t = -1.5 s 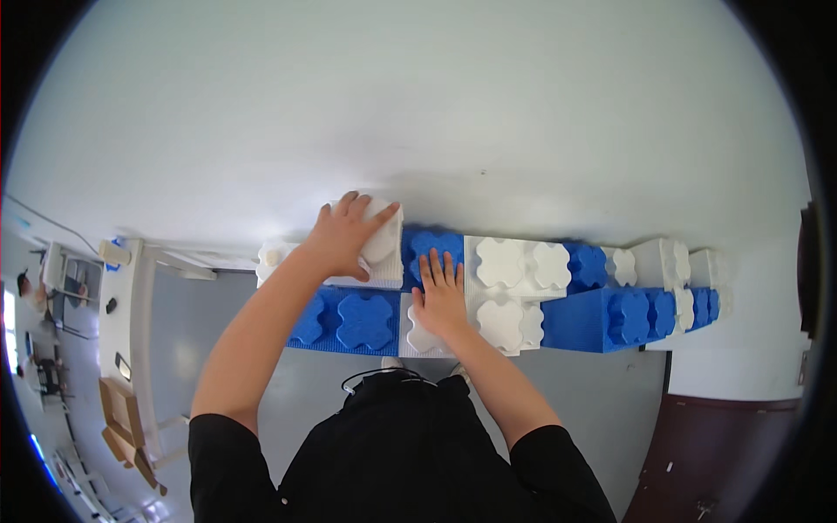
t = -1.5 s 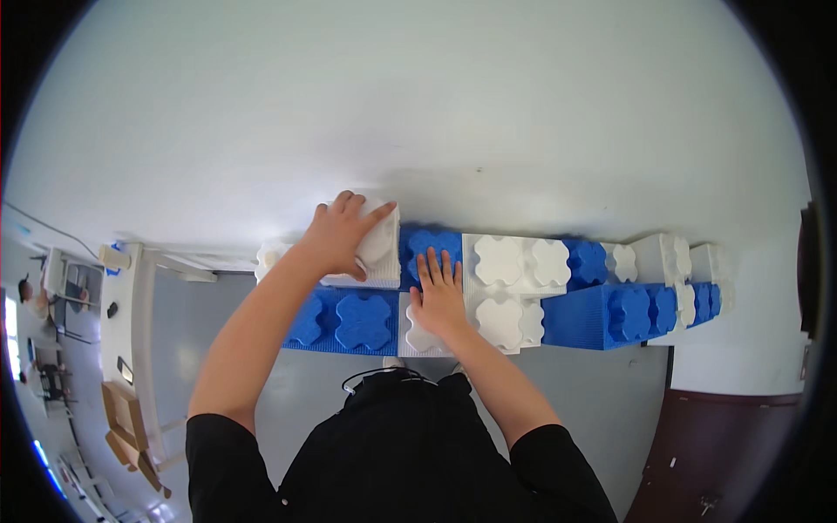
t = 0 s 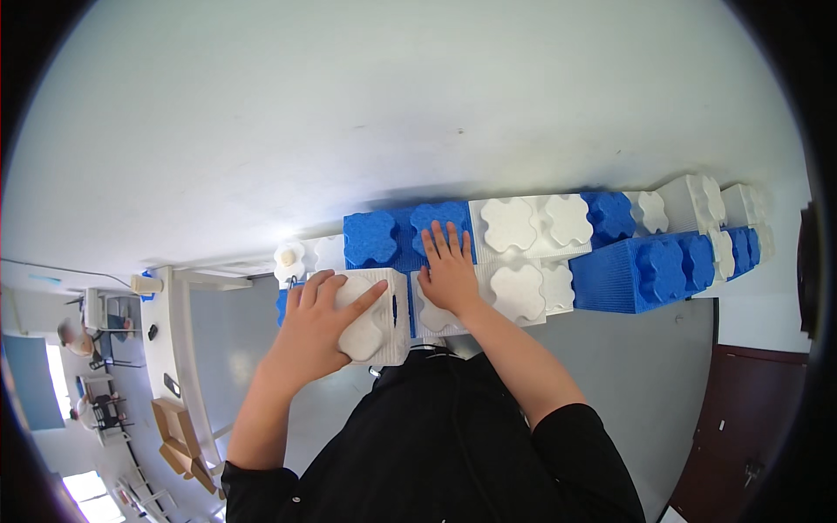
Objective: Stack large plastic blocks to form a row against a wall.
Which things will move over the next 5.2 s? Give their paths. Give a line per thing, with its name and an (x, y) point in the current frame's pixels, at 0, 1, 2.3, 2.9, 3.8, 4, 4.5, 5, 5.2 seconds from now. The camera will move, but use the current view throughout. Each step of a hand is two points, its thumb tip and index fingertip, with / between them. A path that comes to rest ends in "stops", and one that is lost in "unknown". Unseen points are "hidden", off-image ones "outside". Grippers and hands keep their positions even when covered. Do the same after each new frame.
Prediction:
small white plastic block: (365, 316) (369, 311) (360, 305) (379, 252) (580, 296) (574, 291) (565, 288) (557, 284) (558, 286)
left hand: (348, 348)/(383, 287) (351, 341)/(388, 282) (335, 295)/(325, 276) (338, 295)/(329, 276) (474, 300)/(463, 263) (470, 299)/(461, 264) (462, 302)/(455, 268) stops
right hand: (425, 270)/(427, 230) (426, 271)/(427, 231) (371, 335)/(326, 272) (448, 289)/(381, 160) (607, 311)/(589, 258) (589, 301)/(576, 256) (566, 295)/(558, 254) (555, 282)/(549, 249) (558, 284)/(551, 249)

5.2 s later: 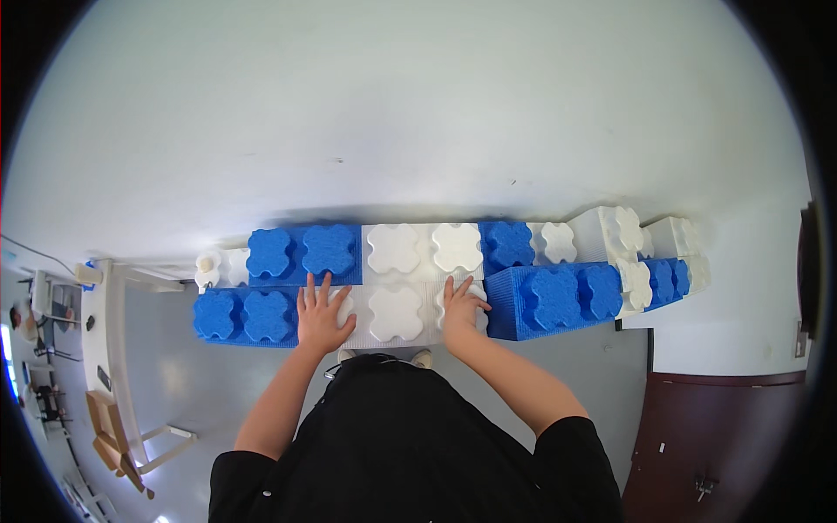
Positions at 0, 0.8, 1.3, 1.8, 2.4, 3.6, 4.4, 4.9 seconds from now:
small white plastic block: (456, 311) (457, 310) (457, 311) (459, 309) (460, 311) (462, 309) (472, 237) (468, 232)
right hand: (457, 310)/(451, 276) (457, 308)/(452, 275) (456, 308)/(452, 276) (460, 321)/(452, 277) (469, 325)/(458, 283) (473, 330)/(451, 284) (501, 259)/(487, 186) (497, 251)/(481, 180)

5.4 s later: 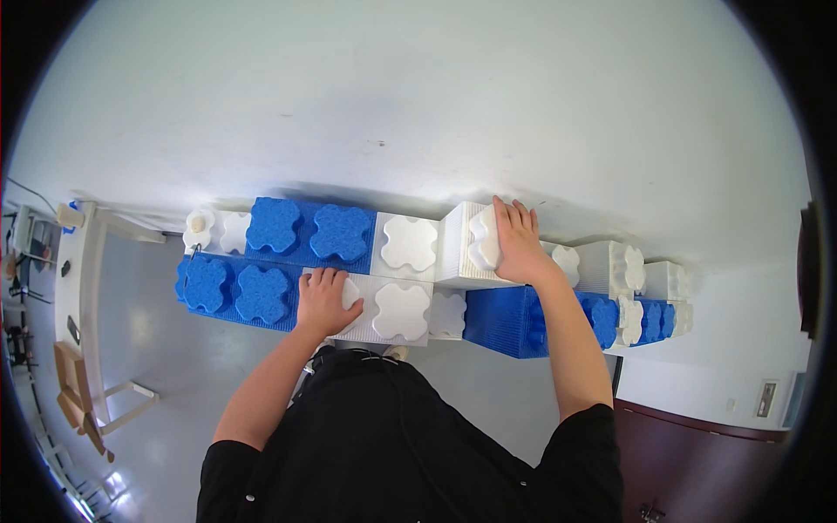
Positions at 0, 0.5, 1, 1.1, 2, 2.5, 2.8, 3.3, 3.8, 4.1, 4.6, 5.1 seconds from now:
small white plastic block: (479, 245) (478, 244) (496, 212) (485, 216) (416, 232) (415, 232) (412, 195) (341, 217) stops
left hand: (359, 303)/(342, 275) (358, 303)/(342, 275) (358, 302)/(342, 273) (358, 301)/(342, 272) (362, 304)/(346, 276) (363, 302)/(347, 274) (363, 301)/(346, 275) (364, 297)/(353, 274) (360, 300)/(359, 290) stops
right hand: (501, 261)/(498, 198) (500, 267)/(496, 197) (524, 251)/(528, 160) (513, 251)/(518, 154) (425, 261)/(423, 182) (426, 257)/(424, 178) (435, 231)/(437, 129) (356, 241)/(350, 151) (349, 242)/(341, 156) (348, 240)/(339, 157) (348, 240)/(340, 159) (348, 242)/(343, 164)

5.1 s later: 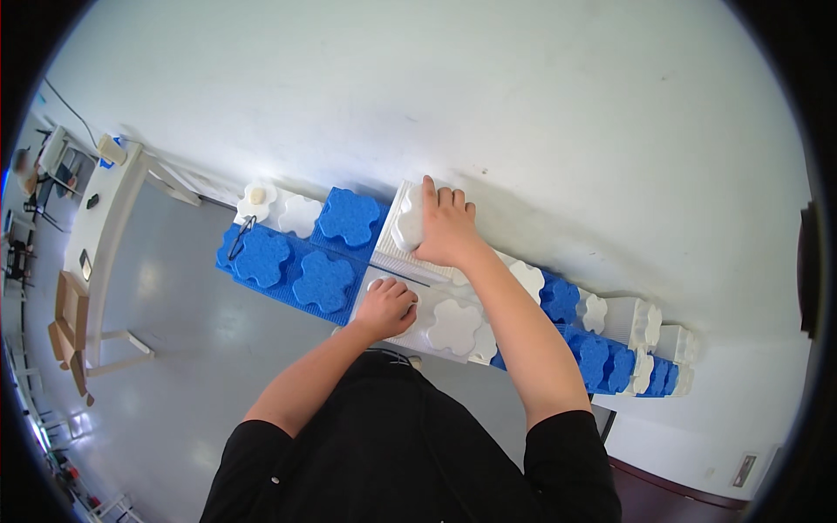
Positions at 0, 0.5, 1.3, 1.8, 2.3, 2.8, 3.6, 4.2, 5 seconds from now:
small white plastic block: (415, 229) (420, 229) (391, 197) (351, 192) (356, 197) (353, 207) (350, 205) (348, 175) (314, 269)
left hand: (410, 309)/(409, 302) (353, 255)/(365, 229) (327, 240)/(334, 218) (282, 236)/(278, 231) stops
right hand: (419, 252)/(431, 178) (418, 255)/(432, 180) (400, 230)/(420, 134) (355, 218)/(367, 135) (362, 225)/(374, 140) (354, 234)/(367, 152) (360, 230)/(371, 152) (361, 209)/(377, 111) (318, 306)/(322, 222)

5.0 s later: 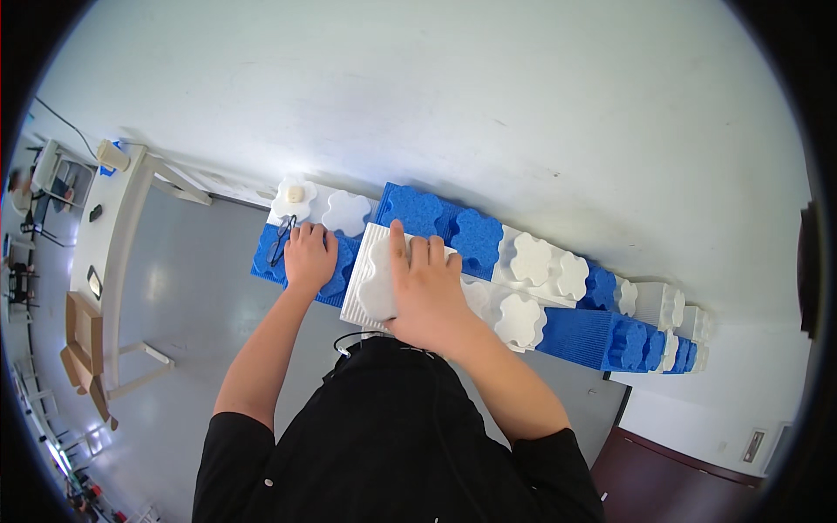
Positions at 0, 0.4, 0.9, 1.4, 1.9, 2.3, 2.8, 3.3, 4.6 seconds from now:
small white plastic block: (390, 277) (391, 278) (389, 281) (395, 276) (474, 304) (473, 310) (467, 305) stops
right hand: (393, 314)/(398, 226) (393, 312)/(400, 229) (395, 312)/(402, 233) (412, 316)/(411, 224) (501, 341)/(511, 256) (496, 346)/(499, 267) (489, 339)/(491, 264) (484, 333)/(485, 264) (484, 331)/(485, 264)

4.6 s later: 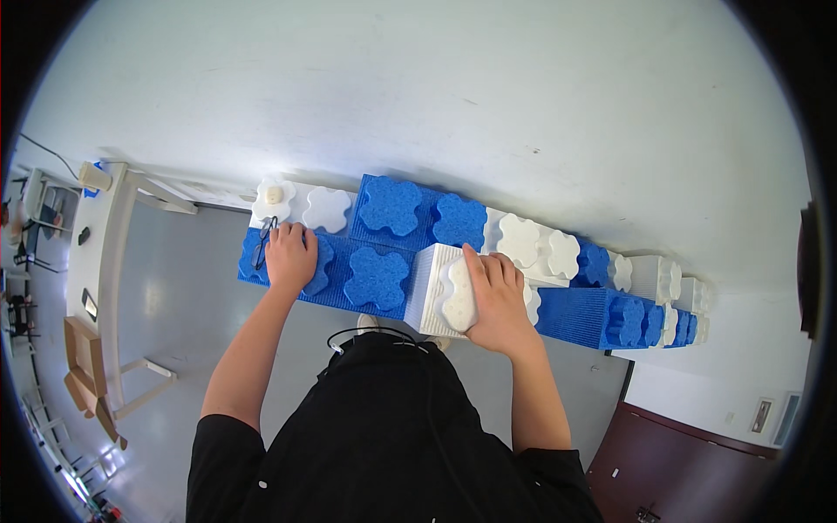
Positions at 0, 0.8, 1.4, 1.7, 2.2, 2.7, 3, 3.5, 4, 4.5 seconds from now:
small white plastic block: (452, 292) (453, 292) (554, 298) (531, 312) (533, 306) (524, 303) (519, 303) (550, 295) (572, 322) (562, 321)
right hand: (473, 317)/(468, 249) (476, 320)/(470, 249) (567, 332)/(605, 263) (552, 341)/(558, 275) (550, 333)/(556, 264) (528, 326)/(535, 264) (524, 325)/(531, 264) (556, 328)/(567, 260) (587, 349)/(596, 291) (576, 342)/(582, 292)

